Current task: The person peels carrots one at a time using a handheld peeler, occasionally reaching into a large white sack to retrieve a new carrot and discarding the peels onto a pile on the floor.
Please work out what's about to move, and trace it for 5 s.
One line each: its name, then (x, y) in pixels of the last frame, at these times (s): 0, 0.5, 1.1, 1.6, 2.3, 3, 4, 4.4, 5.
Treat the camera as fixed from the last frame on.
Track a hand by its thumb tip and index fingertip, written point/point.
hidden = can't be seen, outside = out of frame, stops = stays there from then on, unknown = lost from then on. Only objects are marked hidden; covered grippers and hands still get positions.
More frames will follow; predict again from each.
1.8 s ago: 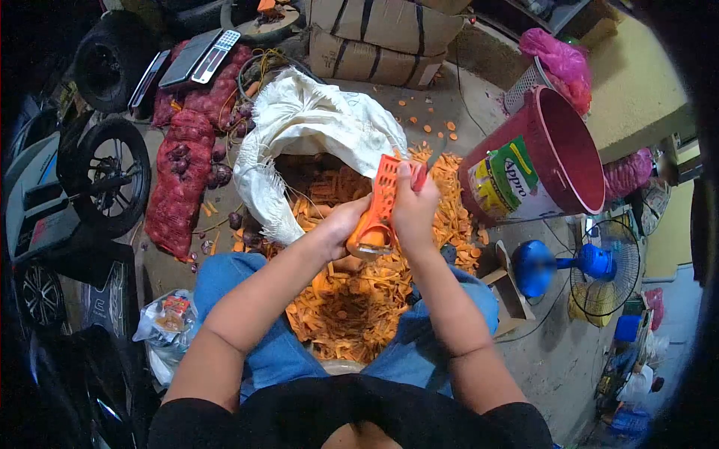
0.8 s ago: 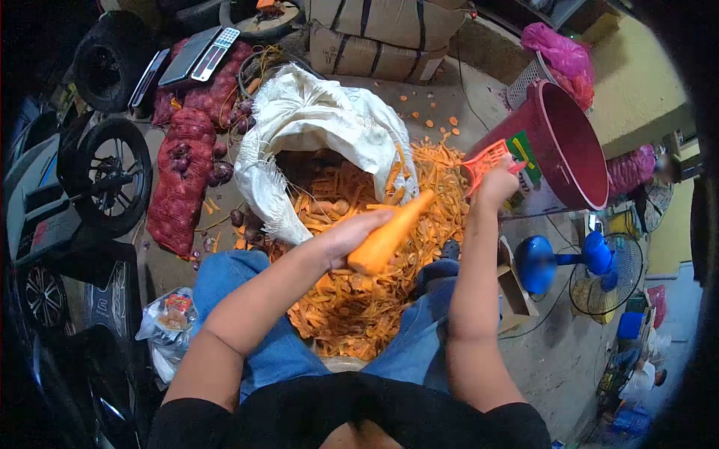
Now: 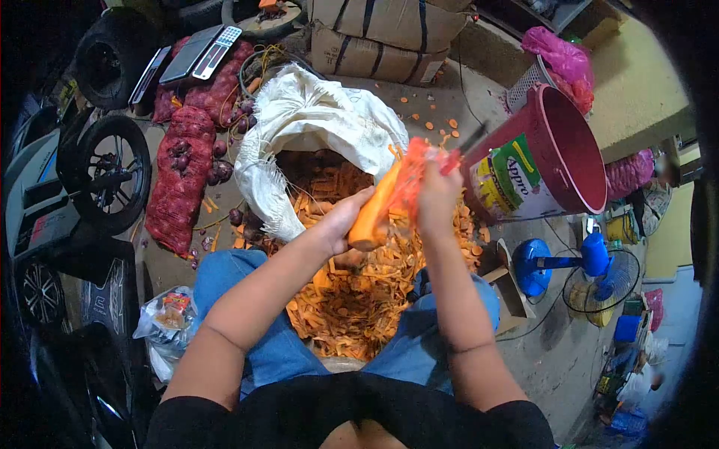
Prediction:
orange plastic peeler: (409, 182) (472, 162) (397, 223) (386, 236) (422, 202) (395, 247) (393, 250) (409, 218) (493, 192)
red-handled knife: (452, 162) (510, 158) (394, 186) (415, 171) (448, 147) (394, 205) (415, 189) (421, 185) (532, 187)
long tapered carrot: (375, 210) (382, 218) (372, 181) (375, 194) (386, 203) (366, 193) (390, 221) (370, 193) (358, 231)
left hand: (371, 190)/(390, 203) (396, 215)/(391, 209) (363, 201)/(352, 184) (385, 203)/(378, 183) (362, 220)/(372, 195) (366, 221)/(360, 192) (384, 240)/(395, 207) (352, 200)/(364, 178) (347, 229)/(349, 221)
right hand: (432, 152)/(423, 157) (498, 144)/(489, 147) (399, 197)/(406, 200) (379, 204)/(382, 207) (423, 164)/(414, 170) (404, 221)/(406, 215) (386, 215)/(392, 218) (416, 193)/(415, 193) (516, 175)/(512, 175)

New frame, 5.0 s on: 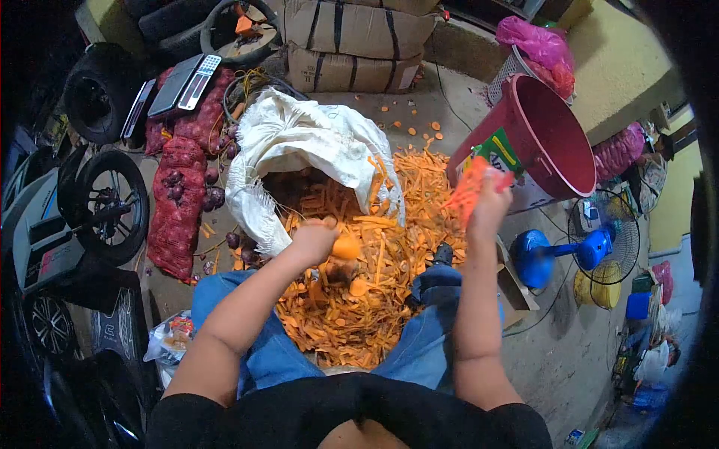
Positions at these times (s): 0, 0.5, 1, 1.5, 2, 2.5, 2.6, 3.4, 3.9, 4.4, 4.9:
orange plastic peeler: (466, 191) (551, 214) (541, 206) (500, 184) (481, 183) (465, 182) (462, 183) (444, 185) (408, 191) (395, 191) (367, 209)
red-handled knife: (506, 181) (536, 219) (545, 213) (517, 182) (493, 176) (483, 167) (480, 167) (479, 167) (447, 166) (433, 166) (409, 168)
long tapered carrot: (342, 244) (545, 146) hidden hidden hidden hidden hidden hidden hidden hidden hidden
short stubby carrot: hidden hidden hidden hidden hidden hidden hidden (338, 196) (368, 235) (358, 227) (364, 240)
left hand: (331, 243)/(333, 235) (531, 146)/(552, 130) (320, 208)/(316, 203) (289, 209)/(288, 207) (293, 146)/(293, 140) (288, 169)/(286, 165) (289, 169)/(287, 166) (325, 184)/(349, 173) (364, 228)/(372, 220) (351, 199)/(374, 217) (353, 205)/(377, 213)
right hand: (488, 171)/(485, 172) (567, 205)/(559, 198) (555, 193)/(546, 187) (510, 165)/(500, 163) (489, 161)/(482, 162) (475, 158)/(468, 160) (468, 157)/(460, 158) (462, 160)/(456, 160) (425, 163)/(417, 168) (411, 162)/(404, 171) (386, 172)/(379, 186)

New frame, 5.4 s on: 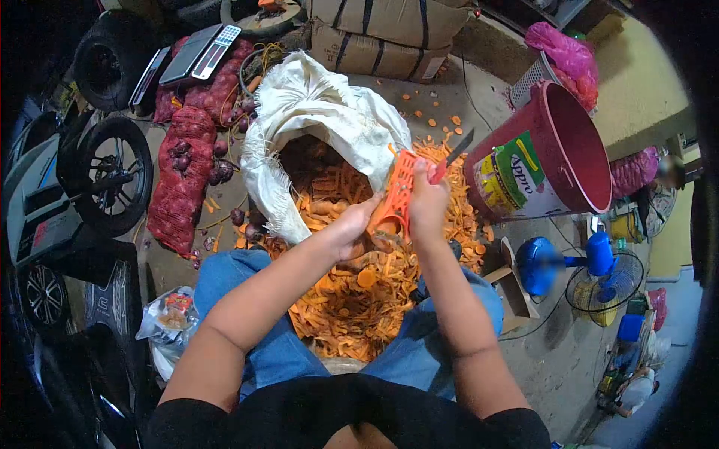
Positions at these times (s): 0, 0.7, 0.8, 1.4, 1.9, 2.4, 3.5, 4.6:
orange plastic peeler: (397, 195) (416, 180) (441, 175) (414, 181) (395, 195) (394, 197) (452, 169) (392, 195)
red-handled knife: (449, 159) (455, 167) (479, 166) (459, 167) (448, 168) (441, 165) (496, 162) (444, 165)
left hand: (379, 191)/(402, 207) (385, 204)/(402, 222) (389, 205)/(406, 225) (374, 191)/(394, 208) (381, 193)/(399, 208) (381, 190)/(401, 209) (390, 200)/(405, 223) (380, 192)/(401, 209)
right hand: (422, 158)/(412, 171) (442, 153)/(433, 170) (460, 155)/(453, 171) (438, 155)/(428, 162) (438, 156)/(428, 166) (426, 162)/(419, 167) (474, 153)/(464, 157) (423, 159)/(417, 172)

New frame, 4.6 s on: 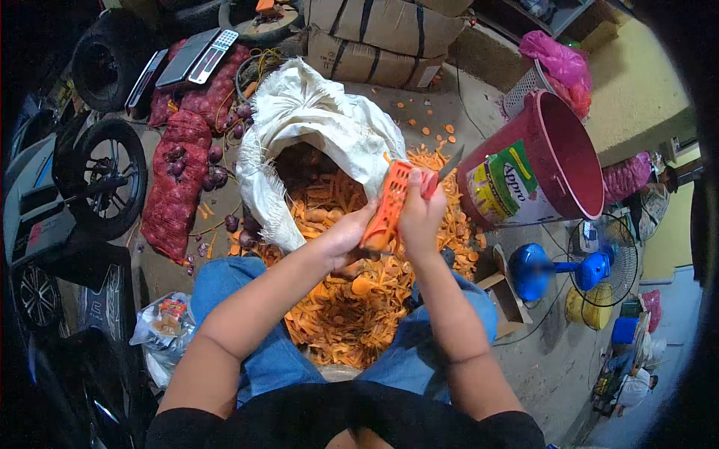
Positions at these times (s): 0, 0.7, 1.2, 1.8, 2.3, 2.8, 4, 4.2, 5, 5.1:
orange plastic peeler: (389, 204) (391, 202) (387, 202) (423, 182) (404, 194) (414, 188) (391, 198) (411, 187) (419, 183) (450, 174)
red-handled knife: (440, 175) (447, 168) (440, 171) (467, 170) (449, 174) (460, 172) (446, 171) (458, 170) (464, 166) (484, 171)
short stubby carrot: (377, 237) (373, 227) (376, 234) (386, 237) (384, 224) (378, 221) (374, 225) (384, 237) (385, 236) (394, 256)
left hand: (377, 201)/(397, 218) (374, 191)/(395, 204) (374, 198)/(394, 217) (379, 208)/(399, 229) (377, 198)/(399, 218) (371, 198)/(389, 217) (373, 195)/(392, 213) (377, 211)/(398, 230) (379, 205)/(399, 229) (392, 227)/(402, 257)
right hand: (420, 169)/(414, 182) (419, 167)/(409, 177) (425, 163)/(415, 168) (450, 159)/(441, 167) (436, 164)/(426, 172) (440, 161)/(431, 170) (422, 164)/(412, 176) (438, 160)/(428, 173) (448, 160)/(436, 171) (476, 159)/(464, 169)

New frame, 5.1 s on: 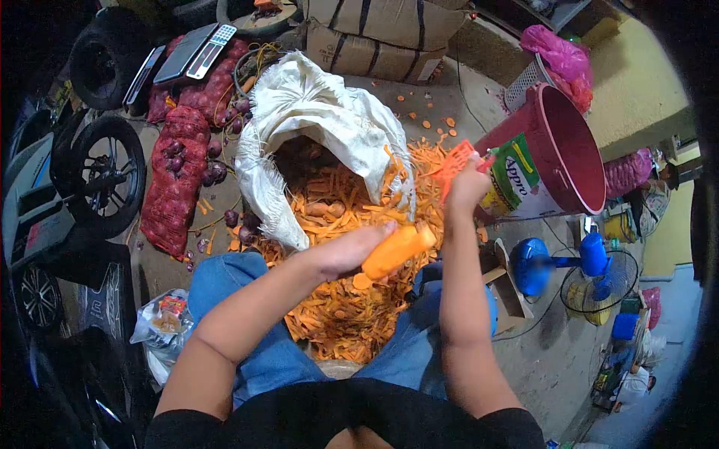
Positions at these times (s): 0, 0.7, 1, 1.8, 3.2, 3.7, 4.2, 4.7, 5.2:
orange plastic peeler: (453, 167) (394, 224) (390, 237) (386, 220) (380, 223) (384, 223) (387, 242) (391, 245) (393, 210)
red-handled knife: (486, 164) (391, 191) (378, 199) (388, 182) (403, 161) (386, 185) (373, 203) (379, 209) (406, 179)
short stubby carrot: (397, 250) (357, 188) (366, 192) (352, 193) (369, 193) (356, 186) (360, 186) (368, 200) (365, 227)
left hand: (394, 221)/(404, 252) (369, 207)/(368, 192) (382, 212)/(384, 204) (356, 208)/(356, 181) (376, 204)/(365, 183) (365, 203)/(362, 182) (376, 207)/(366, 186) (373, 218)/(369, 194) (376, 248)/(374, 220)
right hand: (478, 152)/(466, 162) (406, 207)/(405, 196) (396, 213)/(401, 206) (393, 197)/(399, 196) (382, 177)/(374, 180) (393, 201)/(395, 195) (387, 216)/(392, 207) (389, 212)/(392, 201) (400, 183)/(401, 188)

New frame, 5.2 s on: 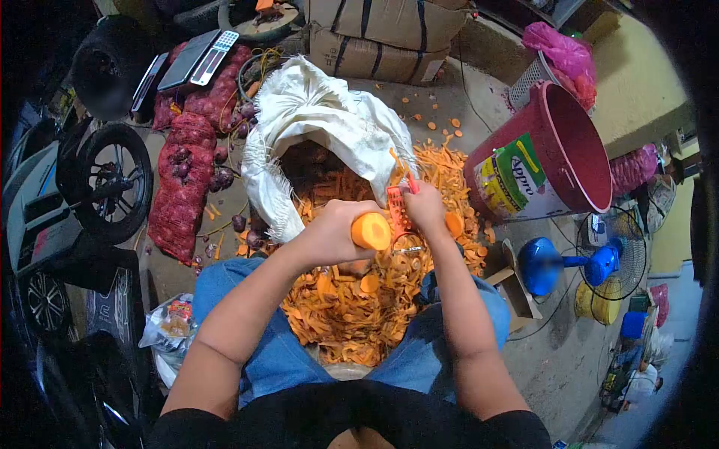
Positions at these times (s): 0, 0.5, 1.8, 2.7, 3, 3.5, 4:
orange plastic peeler: (399, 213) (490, 197) (512, 178) (489, 191) (490, 190) (474, 187) (431, 196)
red-handled knife: (411, 182) (531, 173) (558, 166) (531, 162) (537, 163) (517, 167) (477, 164)
short stubby carrot: (370, 231) (371, 254) hidden hidden hidden hidden hidden
large thick carrot: hidden hidden hidden hidden (310, 175) (264, 161) (373, 240)
left hand: (381, 252)/(379, 224) (369, 266)/(373, 242) (303, 204)/(304, 199) (311, 168)/(304, 167) (294, 176)/(294, 172) (243, 116)/(314, 114) (374, 202)/(395, 216)
right hand: (405, 187)/(406, 191) (509, 164)/(502, 168) (532, 156)/(524, 156) (504, 162)/(500, 166) (510, 161)/(505, 165) (498, 162)/(490, 166) (449, 168)/(437, 174)

